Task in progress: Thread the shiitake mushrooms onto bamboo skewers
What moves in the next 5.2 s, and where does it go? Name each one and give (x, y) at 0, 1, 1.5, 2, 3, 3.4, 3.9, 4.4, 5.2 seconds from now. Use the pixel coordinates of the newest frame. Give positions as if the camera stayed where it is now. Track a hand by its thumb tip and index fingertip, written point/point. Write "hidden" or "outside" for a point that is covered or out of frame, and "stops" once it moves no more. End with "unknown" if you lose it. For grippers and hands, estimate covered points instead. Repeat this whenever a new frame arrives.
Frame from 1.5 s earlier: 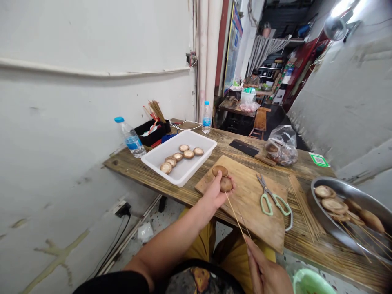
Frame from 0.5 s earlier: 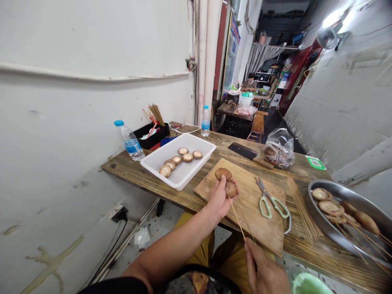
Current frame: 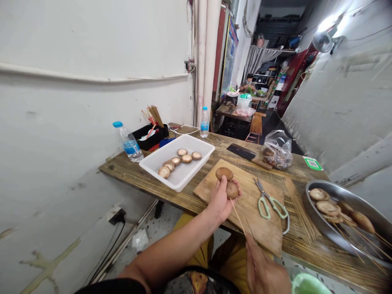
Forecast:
double bamboo skewer with two shiitake mushrooms: (230, 187) (234, 192) (236, 191) (230, 192) (239, 201) (234, 203) (242, 212) (231, 196) (234, 198)
left hand: (226, 176)/(229, 178) (230, 181)/(233, 184) (233, 181)/(237, 185) (210, 173)/(228, 178) (222, 178)/(240, 180) (218, 176)/(230, 174) (227, 182)/(237, 182) (215, 173)/(225, 170) (236, 182)/(233, 182)

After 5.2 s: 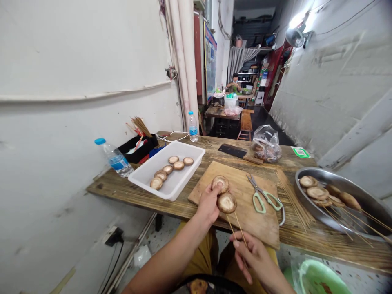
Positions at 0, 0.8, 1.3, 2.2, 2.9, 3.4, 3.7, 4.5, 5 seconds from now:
double bamboo skewer with two shiitake mushrooms: (225, 198) (219, 197) (232, 189) (228, 195) (240, 197) (233, 201) (230, 200) stops
left hand: (225, 182)/(224, 183) (223, 180)/(221, 181) (234, 202)/(236, 207) (235, 195)/(237, 197) (246, 198)/(248, 202) (232, 176)/(238, 178) (233, 177)/(234, 178) (237, 182)/(235, 183) (235, 183)/(234, 184)
right hand: (233, 238)/(231, 241) (225, 229)/(222, 235) (227, 217)/(224, 219) (229, 224)/(222, 234) (239, 218)/(237, 232) (235, 220)/(233, 234) (231, 232)/(226, 238) (240, 230)/(234, 235) (239, 228)/(233, 234)

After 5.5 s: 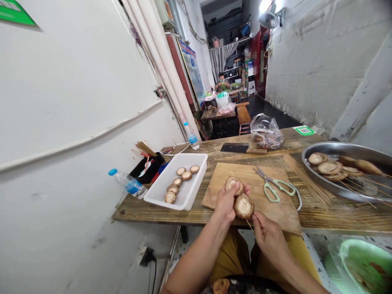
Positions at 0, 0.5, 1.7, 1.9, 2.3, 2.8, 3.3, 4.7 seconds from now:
double bamboo skewer with two shiitake mushrooms: (241, 200) (242, 200) (236, 206) (238, 209) (240, 211) (237, 204) (234, 194) hidden
left hand: (241, 181)/(242, 184) (239, 186)/(245, 187) (242, 210)/(242, 205) (242, 212)/(243, 209) (243, 213)/(245, 211) (225, 200)/(236, 199) (219, 187)/(228, 182) unknown
right hand: (252, 218)/(249, 223) (251, 217)/(249, 225) (244, 229)/(244, 238) (246, 235)/(243, 239) (249, 240)/(248, 248) (250, 245)/(252, 254) (247, 241)/(246, 230) unknown

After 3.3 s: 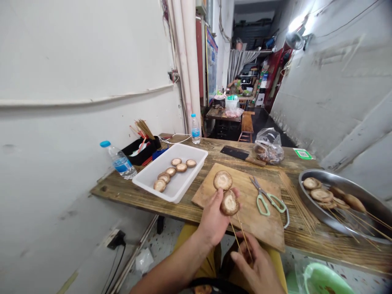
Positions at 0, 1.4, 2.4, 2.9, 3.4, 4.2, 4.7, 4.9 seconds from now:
double bamboo skewer with two shiitake mushrooms: (228, 198) hidden hidden (320, 183) stops
shiitake mushroom: (181, 167) (181, 167) (181, 167) (183, 165) (183, 168) (215, 187) (235, 203) (239, 206)
bamboo skewer: hidden hidden hidden hidden (234, 194) (252, 201) (244, 215) (242, 217)

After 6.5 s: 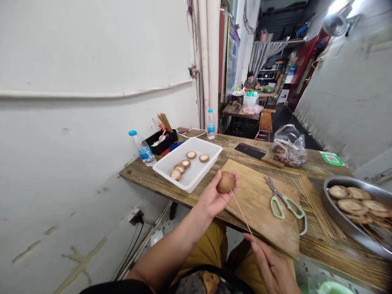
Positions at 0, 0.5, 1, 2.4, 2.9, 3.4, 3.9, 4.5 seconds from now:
shiitake mushroom: (225, 182) (225, 183) (229, 184) (234, 186) (241, 187) (247, 186) (251, 189) (253, 200)
bamboo skewer: (242, 212) (243, 211) (243, 208) (246, 207) (252, 210) (255, 206) (260, 208) (261, 220)
left hand: (221, 172)/(228, 172) (220, 172)/(228, 173) (224, 173)/(229, 173) (231, 175)/(235, 176) (238, 176)/(242, 176) (244, 176)/(249, 176) (239, 173)/(252, 178) (257, 191)/(256, 191)
right hand: (253, 250)/(244, 233) (258, 250)/(251, 229) (257, 244)/(252, 222) (257, 244)/(252, 222) (261, 241)/(255, 221) (263, 233)/(256, 217) (267, 232)/(259, 217) (267, 245)/(258, 228)

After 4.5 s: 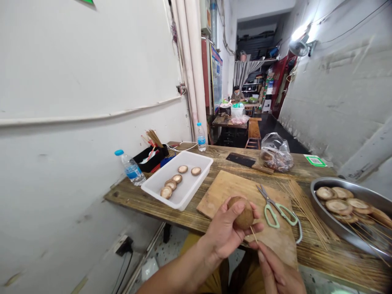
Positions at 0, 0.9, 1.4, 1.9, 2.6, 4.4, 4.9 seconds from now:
shiitake mushroom: (241, 213) (230, 199) (236, 197) (238, 198) (239, 197) (246, 221) (239, 221)
bamboo skewer: (253, 233) (244, 217) (247, 210) (249, 211) (247, 212) (246, 206) (238, 205)
left hand: (244, 203)/(244, 204) (217, 189)/(229, 190) (227, 205)/(233, 214) (204, 195)/(209, 200) (216, 196)/(216, 194) (203, 178)/(204, 176) (203, 164)/(203, 163)
right hand: (261, 261)/(250, 243) (251, 235)/(247, 230) (252, 224)/(250, 222) (252, 221)/(252, 224) (254, 225)/(250, 224) (255, 239)/(248, 237) unknown

